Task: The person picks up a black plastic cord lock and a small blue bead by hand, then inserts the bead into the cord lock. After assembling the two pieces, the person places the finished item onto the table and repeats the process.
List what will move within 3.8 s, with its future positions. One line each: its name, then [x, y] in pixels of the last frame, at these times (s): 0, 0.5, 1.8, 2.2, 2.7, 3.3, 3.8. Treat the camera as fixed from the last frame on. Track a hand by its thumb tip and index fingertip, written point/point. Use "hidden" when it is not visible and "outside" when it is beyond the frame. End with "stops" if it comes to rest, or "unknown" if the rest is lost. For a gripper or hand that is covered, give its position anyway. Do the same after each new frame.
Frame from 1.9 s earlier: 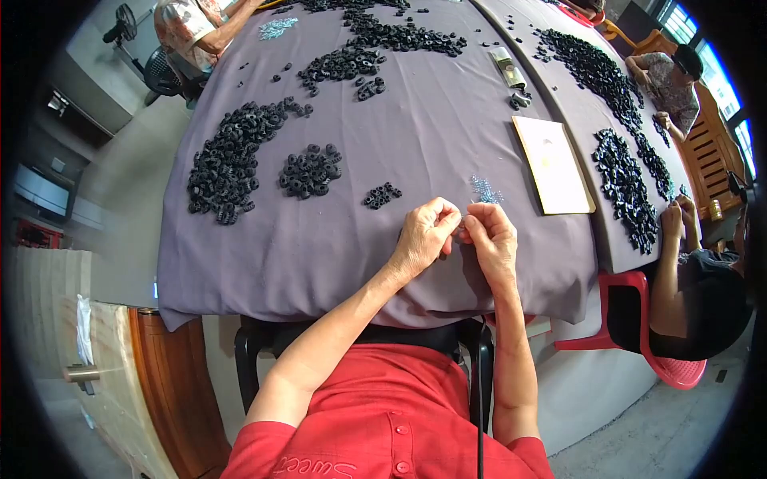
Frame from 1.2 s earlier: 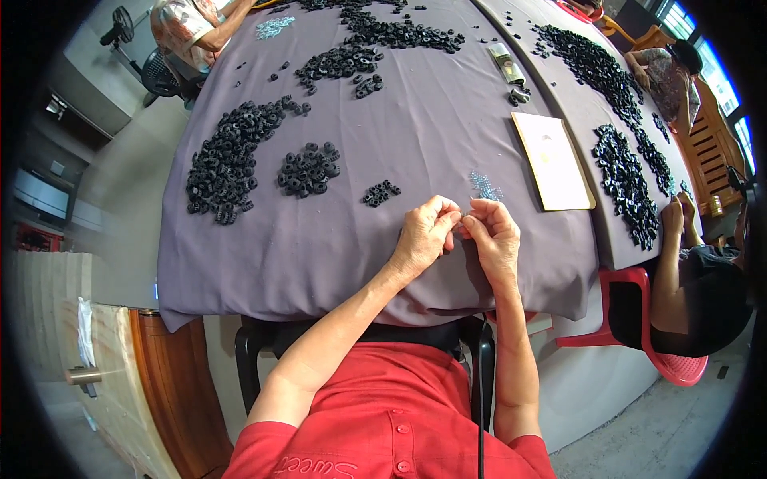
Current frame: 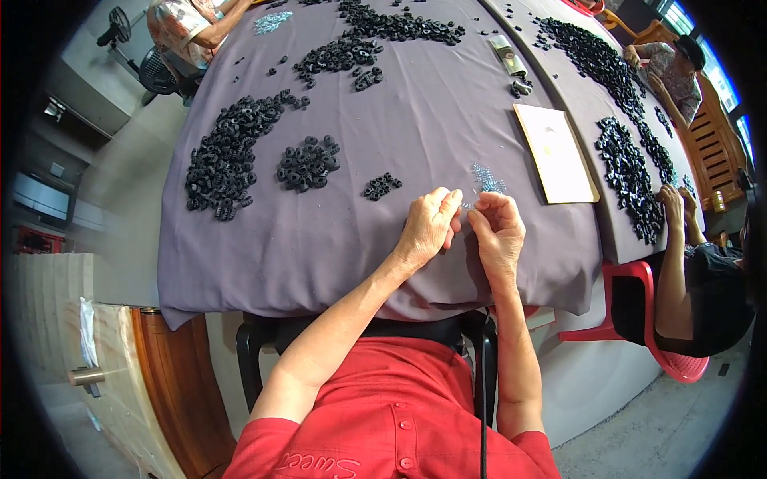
left hand: [458, 192]/[455, 216] [455, 193]/[455, 209] [454, 198]/[456, 212] [461, 208]/[459, 214] [455, 206]/[453, 209] [449, 204]/[447, 203] [452, 214]/[447, 207]
right hand: [471, 211]/[480, 196] [467, 207]/[467, 208] [464, 211]/[466, 207] [468, 209]/[468, 209] [463, 214]/[465, 216] stops

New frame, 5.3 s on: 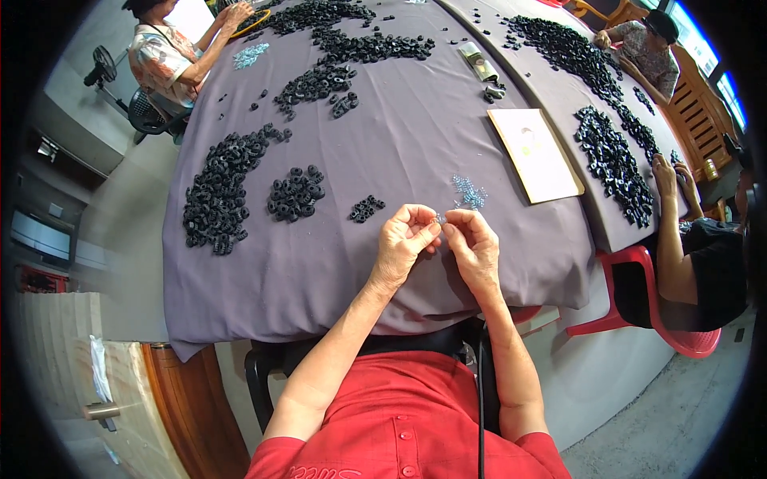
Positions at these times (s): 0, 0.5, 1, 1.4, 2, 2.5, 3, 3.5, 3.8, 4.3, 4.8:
small blue metal springs: [440, 219] [442, 219] [442, 220] [430, 216] [424, 214] hidden hidden hidden hidden hidden hidden
black plastic cord lock: hidden hidden hidden hidden hidden hidden hidden hidden [334, 229] [394, 234] [397, 245]
left hand: [436, 218]/[433, 216] [436, 220]/[435, 217] [433, 217]/[439, 227] [415, 209]/[426, 232] [410, 204]/[424, 224] [423, 213]/[428, 231] [325, 214]/[317, 191] [314, 240]/[314, 227] [337, 239]/[336, 223] [384, 234]/[397, 219] [389, 243]/[400, 230]
right hand: [447, 226]/[448, 216] [446, 228]/[446, 219] [447, 229]/[451, 225] [463, 219]/[465, 211] [453, 211]/[447, 197] [437, 220]/[435, 219] [430, 227]/[429, 225] [428, 227]/[428, 222] [427, 228]/[427, 223] [410, 239]/[410, 232] [404, 250]/[409, 244]

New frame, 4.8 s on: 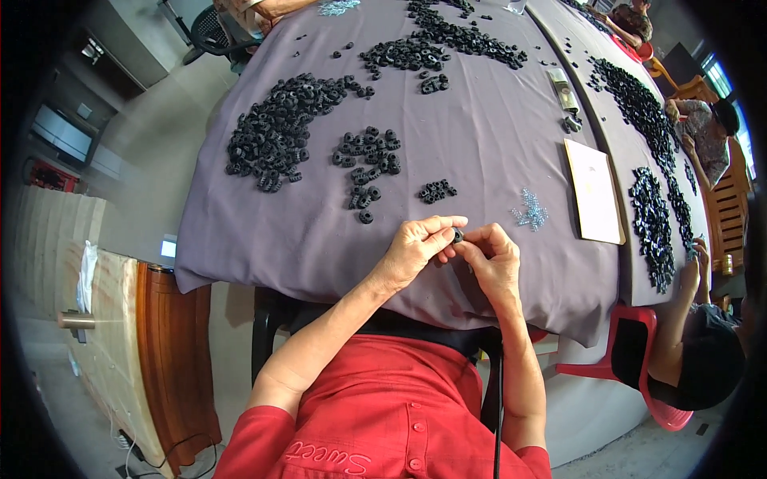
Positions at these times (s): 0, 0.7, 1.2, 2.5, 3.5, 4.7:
black plastic cord lock: [457, 236] [447, 223] [465, 217] [462, 225] [460, 224] [467, 236]
left hand: [452, 232]/[464, 222] [436, 215]/[443, 207] [456, 211]/[462, 206] [458, 219]/[464, 211] [454, 222]/[461, 212] [460, 232]/[466, 211]
right hand: [461, 242]/[468, 238] [459, 197]/[457, 185] [483, 225]/[479, 221] [469, 230]/[473, 228] [465, 232]/[469, 231] [451, 250]/[460, 226]

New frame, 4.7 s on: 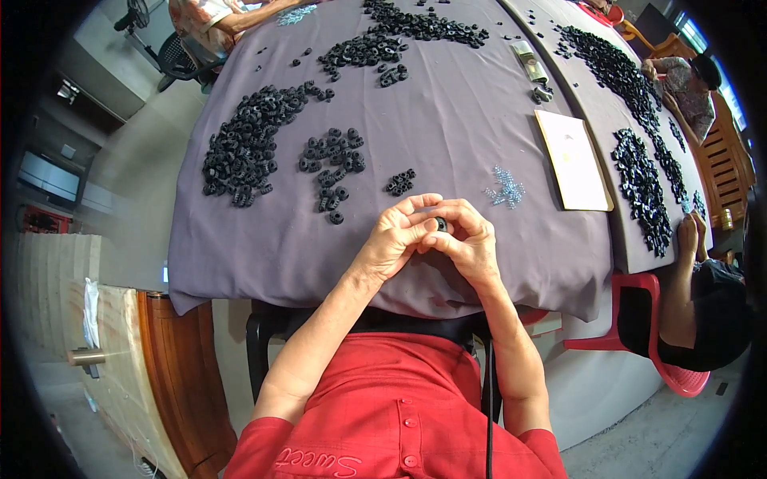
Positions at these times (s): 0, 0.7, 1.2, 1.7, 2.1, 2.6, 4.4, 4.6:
black plastic cord lock: [440, 224] [439, 234] [267, 258] hidden hidden hidden hidden hidden
left hand: [431, 221]/[436, 199] [435, 221]/[443, 214] [259, 247]/[272, 236] [240, 310]/[237, 302] [242, 313]/[237, 303] [341, 228]/[340, 214] [386, 208]/[390, 202] [379, 207]/[384, 199]
right hand: [425, 240]/[431, 214] [487, 195]/[489, 189] [461, 203]/[465, 199] [457, 204]/[461, 201] [459, 206]/[461, 201] [461, 205]/[462, 200] [424, 193]/[420, 184] [424, 171]/[415, 162]

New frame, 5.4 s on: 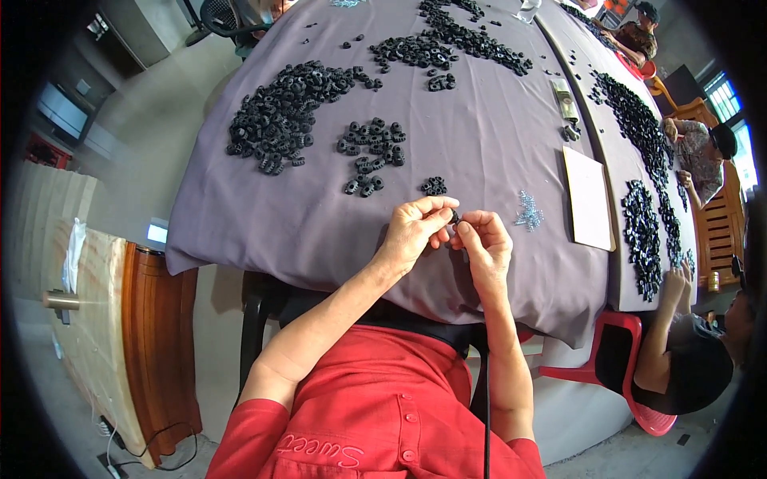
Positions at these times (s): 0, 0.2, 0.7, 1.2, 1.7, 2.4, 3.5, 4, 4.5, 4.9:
black plastic cord lock: [453, 217] [455, 218] [450, 218] [448, 217] [449, 232] [444, 232] [440, 233] hidden hidden hidden
left hand: [449, 210]/[456, 205] [450, 209]/[454, 207] [446, 212]/[448, 210] [443, 214]/[445, 207] [444, 221]/[443, 203] [439, 220]/[443, 206] [443, 219]/[455, 218] [405, 270]/[426, 265] [250, 276]/[255, 273] [260, 279]/[258, 266]
right hand: [462, 225]/[464, 219] [461, 225]/[464, 219] [456, 225]/[462, 221] [452, 224]/[457, 217] [435, 247]/[445, 215] [437, 247]/[449, 222] [519, 225]/[520, 217] [526, 225]/[524, 220] [522, 220]/[520, 217] [519, 222]/[518, 218]

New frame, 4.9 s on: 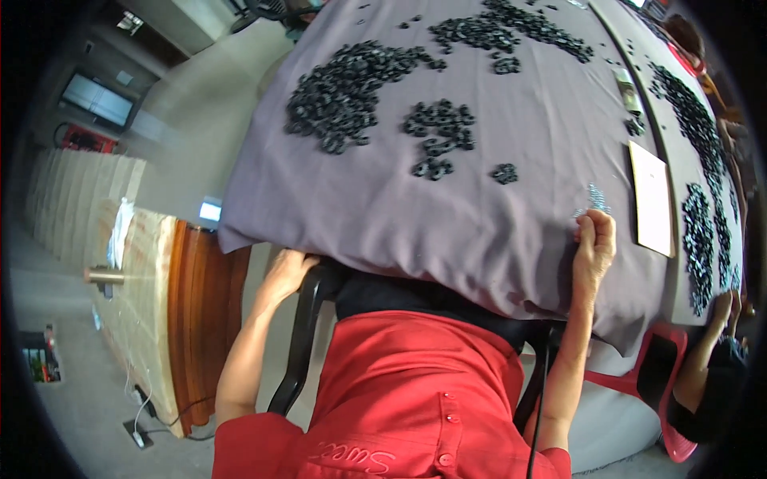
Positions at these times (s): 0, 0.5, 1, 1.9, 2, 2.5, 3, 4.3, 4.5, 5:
black plastic cord lock: hidden hidden hidden [524, 221] [526, 221] [525, 225] [523, 228] [495, 204] [524, 209] [532, 215]
small black cord lock plunger: hidden hidden hidden hidden hidden hidden hidden [521, 177] [540, 212] [537, 222]
left hand: [320, 258]/[318, 245] [401, 209]/[397, 201] [448, 172]/[449, 157] [523, 209]/[527, 215] [525, 208]/[531, 216] [522, 211]/[520, 219] [525, 216]/[530, 222] [487, 199]/[494, 195] [515, 200]/[522, 197] [525, 206]/[533, 202]
right hand: [589, 219]/[589, 214] [682, 273]/[682, 268] [558, 226]/[559, 219] [556, 229]/[551, 219] [553, 232]/[549, 222] [544, 234]/[545, 230] [528, 234]/[535, 232] [525, 180]/[524, 174] [544, 213]/[541, 213] [540, 224]/[544, 216]

